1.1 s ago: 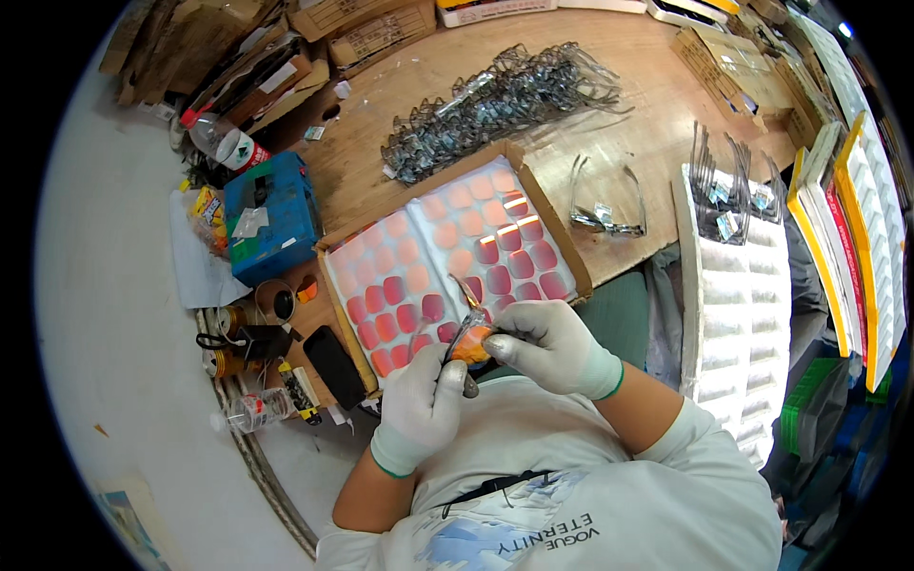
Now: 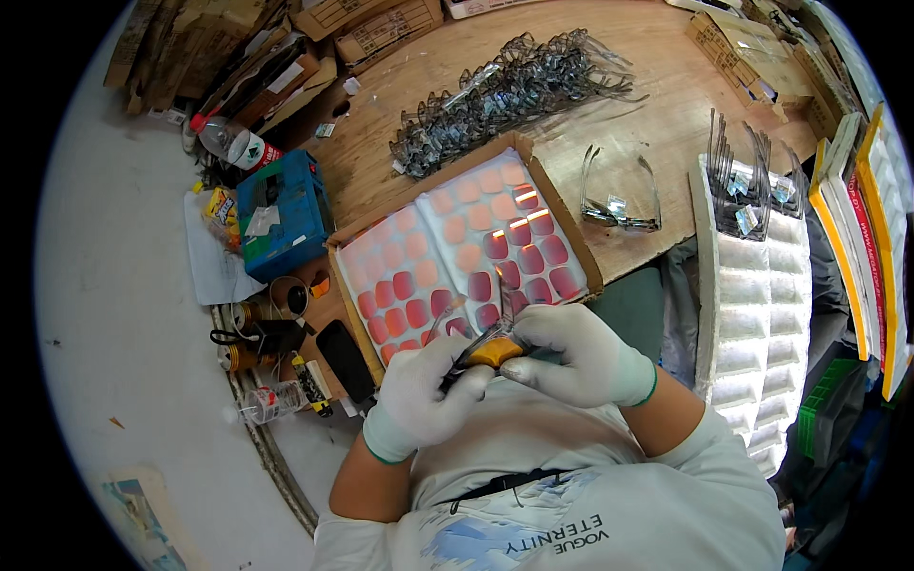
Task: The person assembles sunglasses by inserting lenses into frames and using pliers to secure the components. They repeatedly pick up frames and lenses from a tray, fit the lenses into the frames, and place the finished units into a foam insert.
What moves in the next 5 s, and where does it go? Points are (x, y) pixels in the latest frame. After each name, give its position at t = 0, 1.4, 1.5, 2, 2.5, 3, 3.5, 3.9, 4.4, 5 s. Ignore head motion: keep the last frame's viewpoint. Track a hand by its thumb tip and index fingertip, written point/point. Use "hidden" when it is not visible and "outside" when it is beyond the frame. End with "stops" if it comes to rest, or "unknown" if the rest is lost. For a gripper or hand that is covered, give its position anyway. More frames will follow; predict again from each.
gray-framed mirrored sunglasses: (483, 354) (629, 294) (614, 299) (579, 313) (535, 337) (532, 343) (532, 345) (611, 267) (613, 198) (609, 295)
tagged gray-framed mirrored sunglasses: (620, 217) (620, 217) (620, 217) (620, 217) (620, 217) (620, 217) (620, 217) (620, 217) (604, 200) (604, 271)
pink-orange mirrored lens: (526, 197) (505, 196) (505, 196) (556, 298) (539, 339) (536, 351) (537, 348) hidden hidden hidden
left hand: (483, 368)/(478, 354) (520, 206)/(493, 197) (519, 201)/(494, 196) (553, 311)/(540, 287) (517, 350)/(524, 330) (529, 368)/(523, 352) (530, 354)/(518, 344) (518, 326)/(516, 296) (534, 338)/(525, 311) (565, 322)/(550, 259)
right hand: (515, 370)/(525, 358) (624, 327)/(641, 246) (614, 332)/(619, 254) (574, 340)/(573, 281) (552, 355)/(534, 352) (557, 362)/(559, 361) (557, 367)/(552, 351) (611, 293)/(599, 274) (612, 218)/(607, 187) (625, 303)/(617, 268)

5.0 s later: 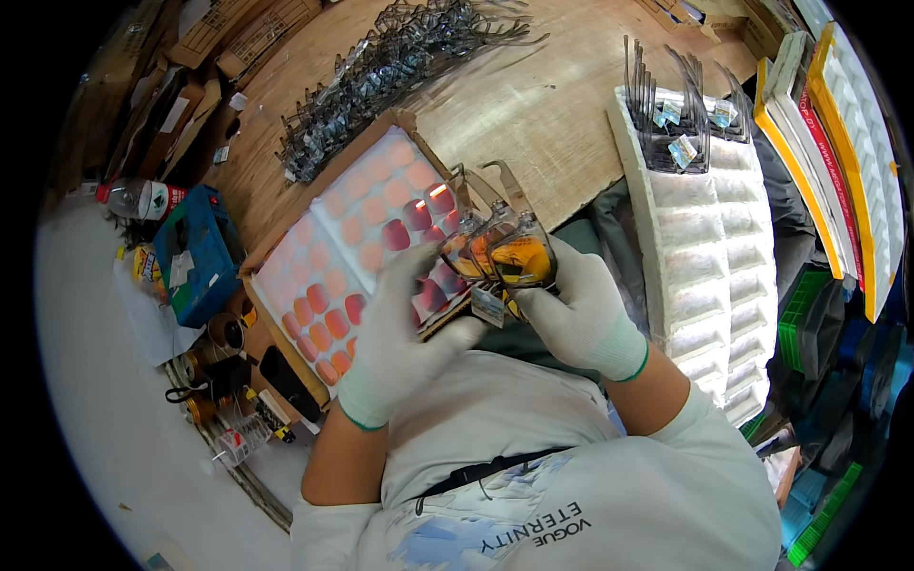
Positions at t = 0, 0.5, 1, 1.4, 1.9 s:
gray-framed mirrored sunglasses: (511, 278) (510, 327) (469, 356) (472, 351) (469, 347)
tagged gray-framed mirrored sunglasses: (497, 254) (491, 281) (449, 331) (457, 325) (459, 331)
left hand: (466, 318)/(435, 252) (452, 348)/(456, 308) (440, 338)/(436, 279) (439, 326)/(451, 305) (436, 336)/(445, 289)
right hand: (530, 285)/(517, 244) (513, 324)/(488, 290) (469, 366)/(441, 324) (473, 365)/(445, 326) (463, 371)/(444, 344)

